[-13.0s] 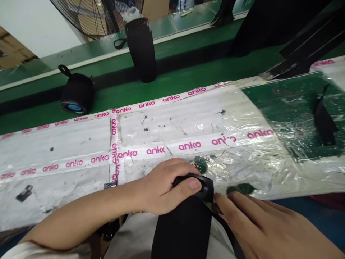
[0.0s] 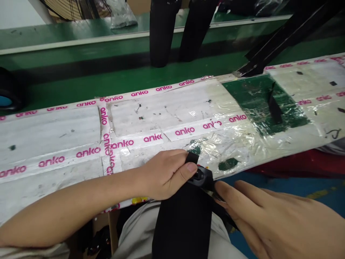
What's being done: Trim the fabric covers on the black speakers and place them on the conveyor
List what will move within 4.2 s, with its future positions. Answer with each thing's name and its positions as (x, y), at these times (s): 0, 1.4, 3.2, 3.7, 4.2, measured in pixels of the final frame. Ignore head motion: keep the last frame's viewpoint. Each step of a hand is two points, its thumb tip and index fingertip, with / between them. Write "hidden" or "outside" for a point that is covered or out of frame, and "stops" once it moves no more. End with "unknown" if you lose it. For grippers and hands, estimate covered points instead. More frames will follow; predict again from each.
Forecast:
black fabric-covered speaker: (183, 217) (199, 215) (228, 203) (221, 202) (191, 213)
blue-handled thread snips: (222, 204) (230, 199) (265, 186) (256, 184) (224, 194)
left hand: (199, 166)/(181, 176) (201, 156)/(177, 171) (227, 215)/(201, 162) (223, 201)/(202, 162) (201, 222)/(202, 181)
right hand: (246, 206)/(213, 194) (199, 203)/(215, 179) (243, 191)/(246, 176) (240, 188)/(234, 177) (240, 192)/(216, 181)

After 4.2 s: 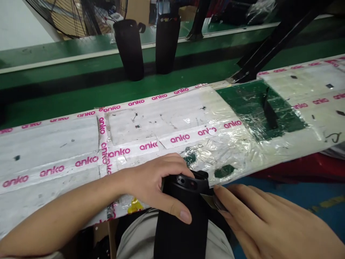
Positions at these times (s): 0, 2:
left hand: (192, 233)/(194, 190) (194, 223)/(193, 189)

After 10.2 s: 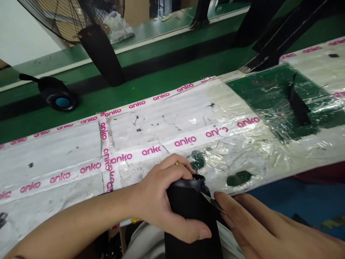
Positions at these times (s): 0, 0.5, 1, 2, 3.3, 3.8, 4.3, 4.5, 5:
black fabric-covered speaker: (191, 219) (192, 220) (189, 230) (166, 223) (159, 222) (158, 227) (157, 226) (156, 225) (158, 230)
blue-handled thread snips: hidden hidden (203, 196) (214, 202) (180, 201) (181, 202) (183, 203) (182, 201) hidden
left hand: (205, 254)/(193, 185) (206, 252)/(195, 189) (189, 248)/(186, 191) outside/(155, 188) (149, 238)/(149, 178) (153, 235)/(146, 176) (153, 240)/(147, 176) (155, 238)/(148, 178) (180, 233)/(153, 178)

